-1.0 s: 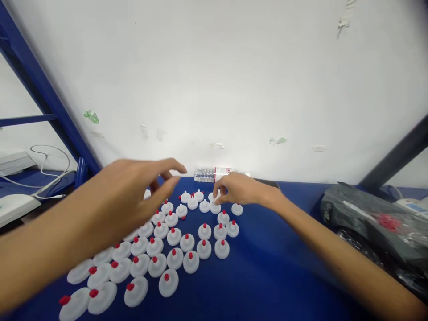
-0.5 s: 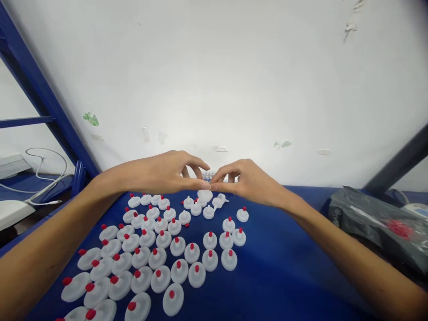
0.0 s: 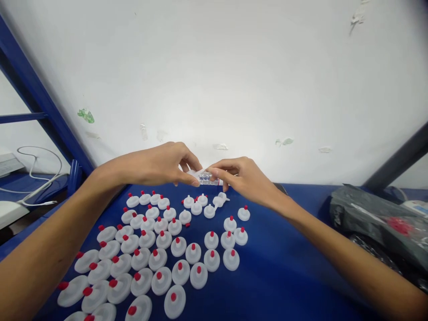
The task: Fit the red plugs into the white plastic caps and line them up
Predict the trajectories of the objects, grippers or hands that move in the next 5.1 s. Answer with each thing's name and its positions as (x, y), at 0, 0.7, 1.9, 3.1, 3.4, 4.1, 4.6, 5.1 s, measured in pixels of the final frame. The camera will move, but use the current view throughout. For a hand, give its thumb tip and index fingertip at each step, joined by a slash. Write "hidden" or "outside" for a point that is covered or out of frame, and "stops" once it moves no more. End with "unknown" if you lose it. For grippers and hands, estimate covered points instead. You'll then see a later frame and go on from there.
white plastic cap: (199, 174) (188, 173) (195, 166) (199, 171) (198, 171) (212, 184) (240, 198) (240, 199)
small red plug: hidden hidden (206, 151) (204, 163) (199, 166) hidden hidden hidden
left hand: (203, 184)/(204, 177) (195, 180)/(195, 174) (205, 171)/(208, 148) (208, 182)/(207, 168) (206, 180)/(212, 165) (208, 183)/(210, 168) (203, 184)/(203, 178) (202, 184)/(203, 178)
right hand: (212, 172)/(205, 176) (202, 199)/(202, 193) (209, 156)/(204, 158) (205, 170)/(204, 169) (200, 170)/(199, 170) (218, 175)/(211, 169) (241, 193)/(233, 192) (245, 193)/(238, 190)

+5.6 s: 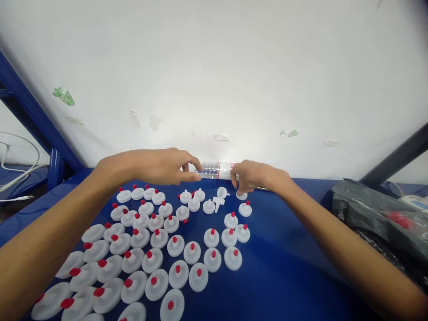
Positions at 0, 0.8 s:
right hand: (243, 194)/(238, 189) (221, 192)/(225, 191)

